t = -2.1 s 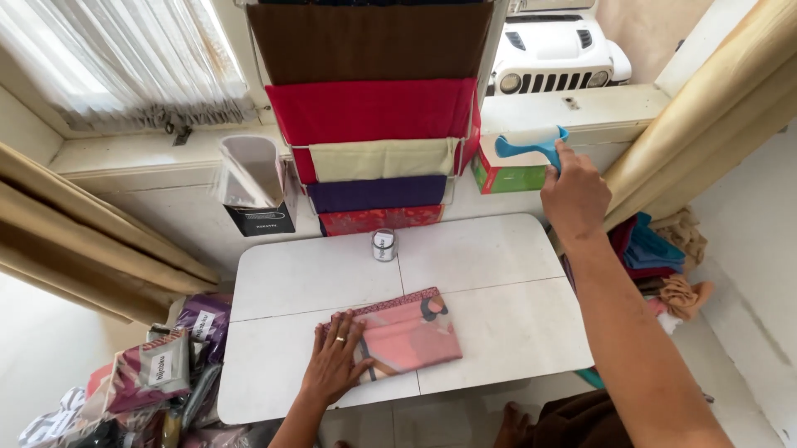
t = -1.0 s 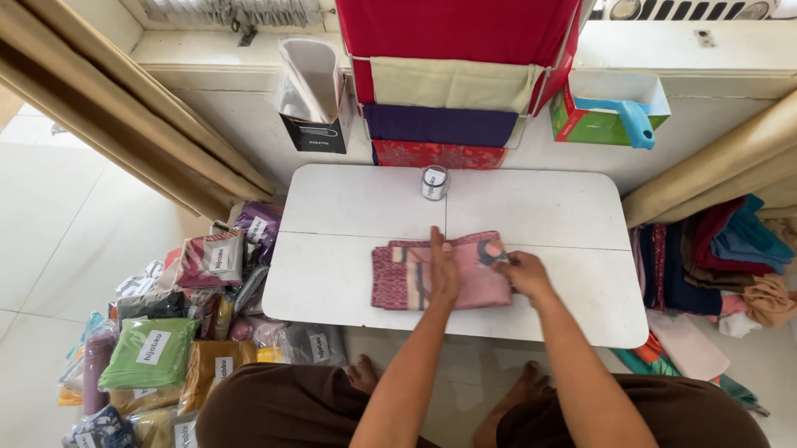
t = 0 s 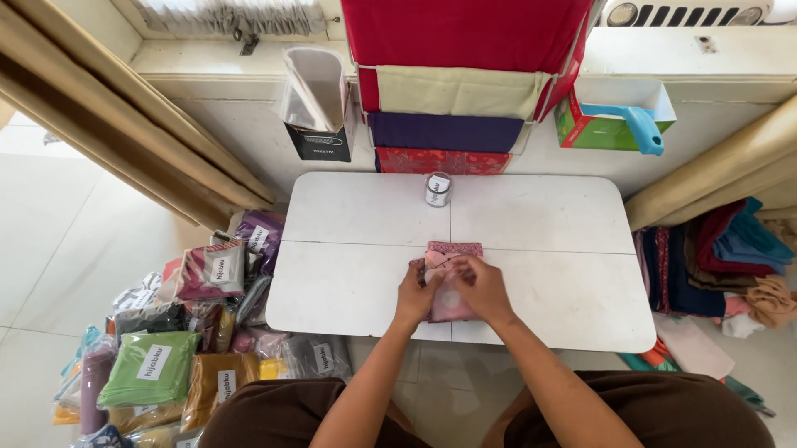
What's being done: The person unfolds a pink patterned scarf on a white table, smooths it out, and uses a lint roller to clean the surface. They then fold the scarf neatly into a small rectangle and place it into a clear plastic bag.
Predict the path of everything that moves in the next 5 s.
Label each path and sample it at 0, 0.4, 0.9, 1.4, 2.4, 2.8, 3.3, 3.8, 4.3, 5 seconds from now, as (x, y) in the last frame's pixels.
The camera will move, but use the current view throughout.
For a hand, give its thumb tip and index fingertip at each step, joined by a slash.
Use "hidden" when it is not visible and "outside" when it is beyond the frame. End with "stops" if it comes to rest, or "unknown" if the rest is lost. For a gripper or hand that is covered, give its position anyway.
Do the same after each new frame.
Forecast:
blue lint roller: (630, 121) (630, 121) (630, 121) (630, 121) (446, 245) (641, 114) stops
clear plastic bag: hidden hidden hidden hidden hidden hidden hidden hidden (311, 87) (347, 163)
left hand: (441, 274)/(428, 263) (423, 281)/(407, 261) (456, 304)/(451, 263) (454, 300)/(446, 262) (441, 292)/(431, 254) (441, 302)/(434, 268) (438, 296)/(426, 262) (334, 114)/(317, 89) (348, 109)/(341, 110) (329, 144)/(333, 145)
right hand: (453, 277)/(451, 266) (443, 292)/(450, 259) (446, 309)/(452, 259) (600, 125)/(661, 84) (457, 266)/(457, 245) (639, 157)/(654, 134) (610, 108)/(678, 71) (445, 320)/(438, 278) (446, 324)/(439, 286) (479, 217)/(444, 219)

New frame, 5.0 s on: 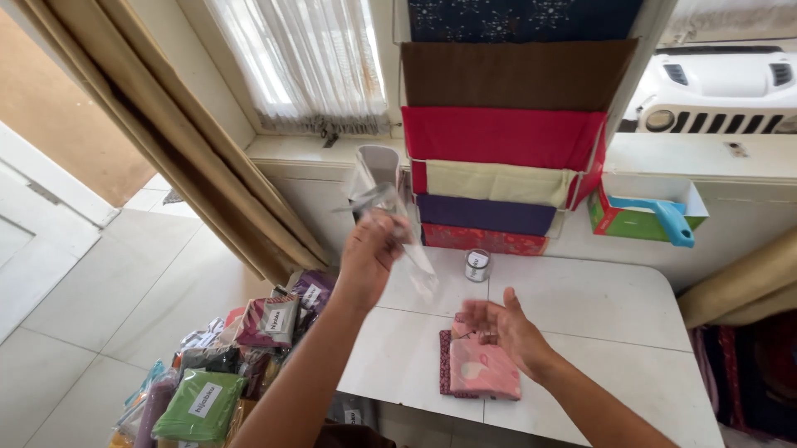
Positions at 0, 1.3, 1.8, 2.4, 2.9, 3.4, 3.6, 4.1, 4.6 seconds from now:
pink patterned scarf: (479, 358) (479, 358) (479, 358) (479, 358) (532, 341) (581, 336) (572, 338) (544, 337) (524, 306)
clear plastic bag: (398, 239) (467, 255) (467, 292) (402, 292) (416, 321) (443, 311) stops
left hand: (386, 225)/(389, 226) (481, 291)/(482, 283) (483, 330)/(490, 313) (401, 311)/(405, 308) (437, 325)/(440, 323) (476, 337)/(486, 317) (503, 304)/(502, 282) (527, 335)/(526, 316) (500, 314)/(501, 284)
right hand: (510, 297)/(480, 298) (550, 313)/(535, 272) (517, 332)/(514, 325) (511, 361)/(531, 375) (553, 348)/(565, 338) (609, 353)/(599, 337) (600, 358)/(582, 342) (602, 306)/(561, 307) (561, 339)/(553, 311)

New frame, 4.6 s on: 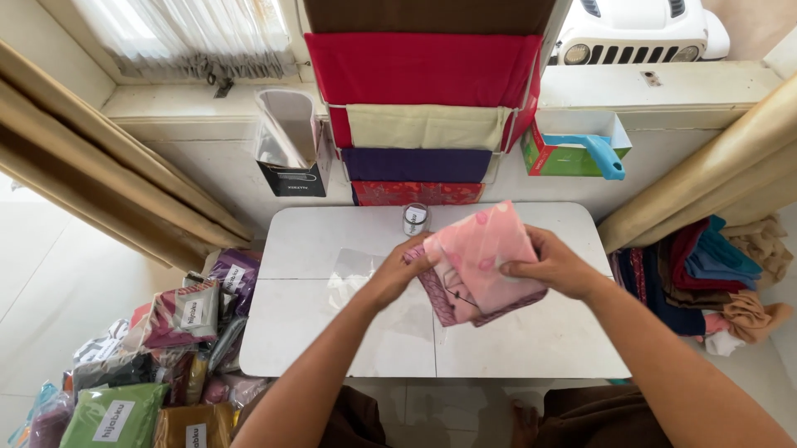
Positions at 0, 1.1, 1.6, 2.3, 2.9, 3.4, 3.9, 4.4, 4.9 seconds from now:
pink patterned scarf: (479, 265) (469, 270) (462, 276) (494, 279) (456, 269) (499, 237) (532, 235) (515, 258) (472, 327)
clear plastic bag: (367, 284) (367, 284) (367, 284) (367, 284) (367, 284) (367, 284) (367, 284) (367, 284) (383, 289)
left hand: (446, 264)/(443, 230) (441, 260)/(446, 246) (435, 260)/(436, 247) (449, 281)/(453, 262) (441, 258)/(425, 248) (485, 286)/(476, 253) (502, 307)/(503, 280) (441, 280)/(439, 269) (422, 306)/(420, 299)
right hand: (506, 278)/(496, 251) (513, 257)/(476, 247) (476, 278)/(472, 261) (504, 271)/(500, 254) (445, 340)/(449, 241) (494, 255)/(492, 228) (474, 259)/(486, 254) (495, 268)/(494, 236) (459, 336)/(447, 304)

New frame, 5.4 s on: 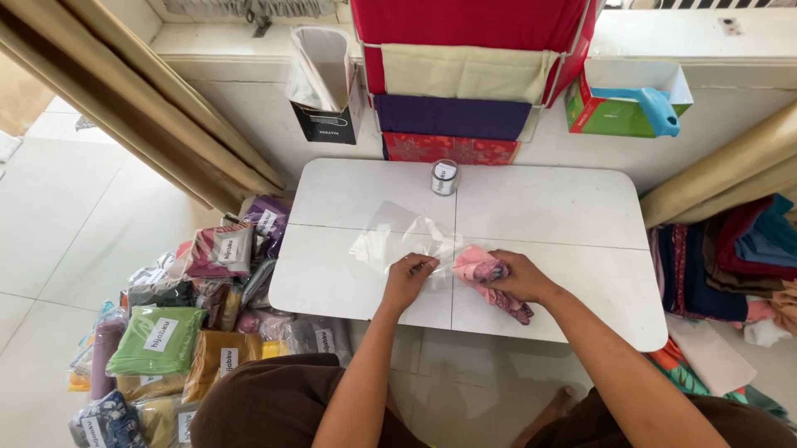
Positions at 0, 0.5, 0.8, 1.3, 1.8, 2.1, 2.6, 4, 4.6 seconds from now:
pink patterned scarf: (487, 277) (472, 271) (479, 254) (476, 251) (469, 251) (467, 243) (461, 247) (450, 235) (439, 265)
clear plastic bag: (405, 244) (412, 241) (437, 223) (443, 226) (421, 199) (424, 226) (420, 244) (406, 225) (404, 250)
left hand: (434, 265)/(435, 263) (450, 268)/(453, 263) (456, 271)/(461, 268) (475, 272)/(475, 267) (401, 242)/(418, 226) (455, 253)/(424, 231) (447, 261)/(451, 236) (378, 221)/(426, 221) (377, 240)/(424, 226)
right hand: (488, 290)/(483, 269) (483, 285)/(474, 261) (492, 270)/(487, 250) (486, 269)/(485, 247) (478, 274)/(474, 250) (475, 263)/(478, 231) (463, 272)/(470, 234) (476, 268)/(472, 240) (440, 308)/(422, 272)

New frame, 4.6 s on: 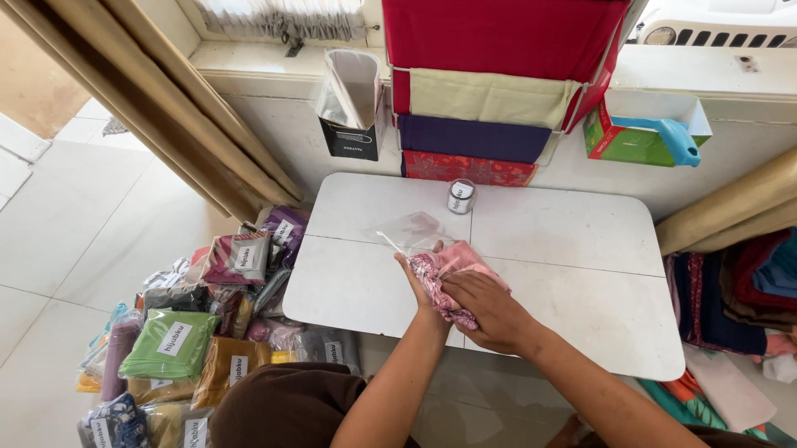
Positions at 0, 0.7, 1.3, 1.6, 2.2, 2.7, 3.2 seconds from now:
pink patterned scarf: (453, 279) (463, 271) (458, 266) (456, 262) (463, 262) (472, 267) (477, 271)
clear plastic bag: (433, 253) (444, 239) (438, 235) (438, 232) (443, 230) (449, 233) (455, 238)
left hand: (394, 252)/(438, 241) (401, 247)/(451, 240) (396, 247)/(445, 239) (400, 245)/(448, 241) (411, 247)/(457, 243) (427, 249)/(464, 249) (439, 249)/(475, 249)
right hand: (455, 320)/(438, 284) (465, 311)/(449, 277) (465, 307)/(453, 271) (475, 291)/(458, 268) (473, 305)/(462, 282) (474, 319)/(475, 300) (480, 320)/(484, 306)

